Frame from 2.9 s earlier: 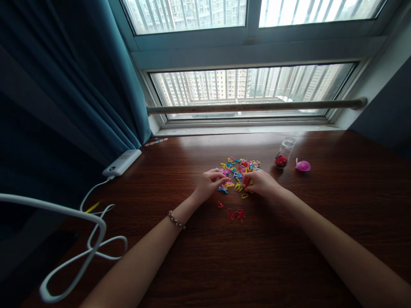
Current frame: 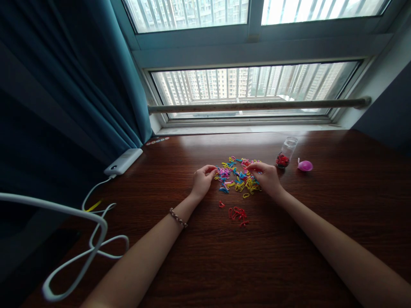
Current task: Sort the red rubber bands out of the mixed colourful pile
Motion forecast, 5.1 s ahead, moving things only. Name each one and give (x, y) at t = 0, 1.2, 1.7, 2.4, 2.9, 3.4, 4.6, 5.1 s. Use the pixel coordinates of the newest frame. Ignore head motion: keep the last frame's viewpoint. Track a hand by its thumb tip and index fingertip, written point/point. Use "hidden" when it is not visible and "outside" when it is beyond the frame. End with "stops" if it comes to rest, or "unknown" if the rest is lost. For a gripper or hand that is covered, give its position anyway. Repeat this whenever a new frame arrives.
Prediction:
left hand: (217, 170)/(218, 169) (229, 178)/(233, 181) (228, 176)/(230, 176) (231, 180)/(232, 180) (231, 183)/(230, 190) (232, 181)/(230, 185) (232, 185)/(228, 193) (231, 200)/(231, 200)
right hand: (249, 170)/(246, 169) (246, 173)/(240, 175) (247, 174)/(243, 168) (239, 183)/(234, 180) (240, 178)/(238, 175) (238, 183)/(235, 180) (243, 192)/(245, 191) (242, 204)/(242, 203)

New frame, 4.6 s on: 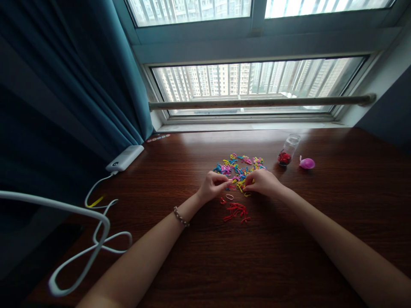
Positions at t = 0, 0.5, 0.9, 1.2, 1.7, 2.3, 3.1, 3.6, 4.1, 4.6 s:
left hand: (233, 182)/(229, 189) (233, 197)/(232, 196) (228, 182)/(227, 182) (221, 172)/(223, 168) (234, 185)/(243, 180) (226, 175)/(230, 171) (231, 165)/(231, 162) (228, 162)/(227, 162) (224, 167)/(223, 167) (238, 188)/(237, 189)
right hand: (244, 189)/(247, 188) (244, 201)/(244, 200) (252, 164)/(250, 165) (250, 169)/(248, 161) (256, 159)/(247, 163) (248, 173)/(248, 174) (247, 175)/(247, 177) (252, 166)/(252, 165) (249, 168)/(248, 169) (247, 175)/(247, 175)

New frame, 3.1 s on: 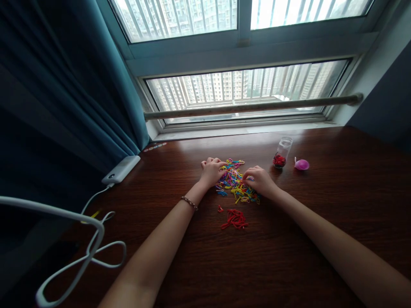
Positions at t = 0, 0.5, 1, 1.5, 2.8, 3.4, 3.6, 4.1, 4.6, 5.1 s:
left hand: (227, 170)/(227, 167) (224, 168)/(223, 168) (220, 174)/(219, 173) (233, 194)/(233, 196) (230, 184)/(233, 182) (230, 185)/(225, 188) (232, 186)/(232, 184) (232, 187)/(231, 187) (227, 178)/(227, 177) (235, 178)/(234, 179)
right hand: (244, 180)/(243, 182) (247, 171)/(247, 170) (244, 174)/(243, 175) (243, 180)/(243, 180) (240, 183)/(239, 183) (244, 177)/(245, 179) (243, 181)/(242, 181) (245, 176)/(243, 177) (242, 176)/(242, 175) (239, 179)/(239, 177)

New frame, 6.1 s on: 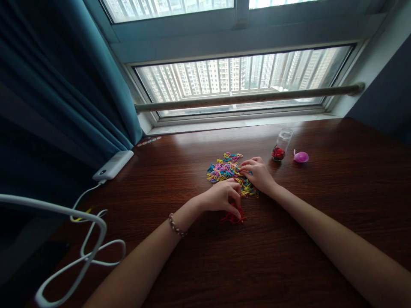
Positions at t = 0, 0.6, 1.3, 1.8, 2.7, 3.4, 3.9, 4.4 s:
left hand: (243, 219)/(239, 212) (231, 180)/(236, 178) (230, 180)/(236, 175) (232, 181)/(234, 181) (231, 175)/(231, 171) (229, 171)/(228, 172) (231, 183)/(228, 187) (237, 202)/(221, 213)
right hand: (242, 171)/(240, 173) (244, 168)/(243, 168) (245, 169)/(242, 167) (243, 169)/(242, 166) (234, 173)/(233, 174) (238, 166)/(239, 168) (254, 286)/(276, 288) unknown

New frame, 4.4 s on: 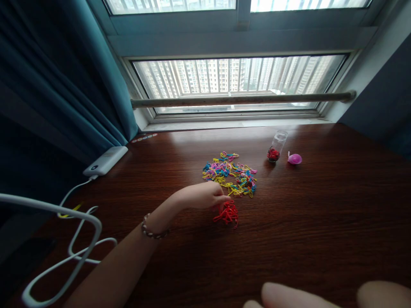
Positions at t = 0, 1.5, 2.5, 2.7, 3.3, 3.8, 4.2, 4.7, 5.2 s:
bunch of red rubber bands: (227, 213) (229, 224) stops
left hand: (233, 200)/(217, 211) (232, 188)/(242, 184) (229, 178)/(234, 169) (225, 174)/(229, 167) (233, 184)/(240, 174) (224, 171)/(228, 168) (226, 173)/(225, 171) (241, 194)/(242, 197) (236, 184)/(236, 182)

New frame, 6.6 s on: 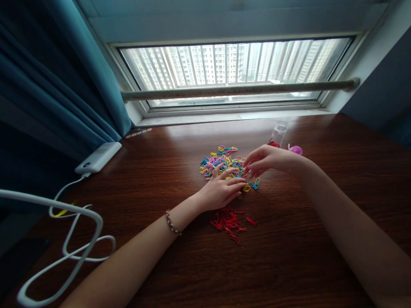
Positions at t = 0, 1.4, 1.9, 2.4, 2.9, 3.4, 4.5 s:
left hand: (240, 194)/(249, 188) (212, 162)/(214, 158) (214, 164)/(215, 156) (215, 166)/(217, 162) (212, 163)/(212, 162) (212, 162)/(216, 160) (202, 156)/(203, 156)
right hand: (248, 173)/(242, 172) (235, 185)/(232, 186) (243, 159)/(242, 159) (247, 153)/(246, 154) (251, 149)/(247, 151) (248, 151)/(245, 154) (234, 169)/(230, 166)

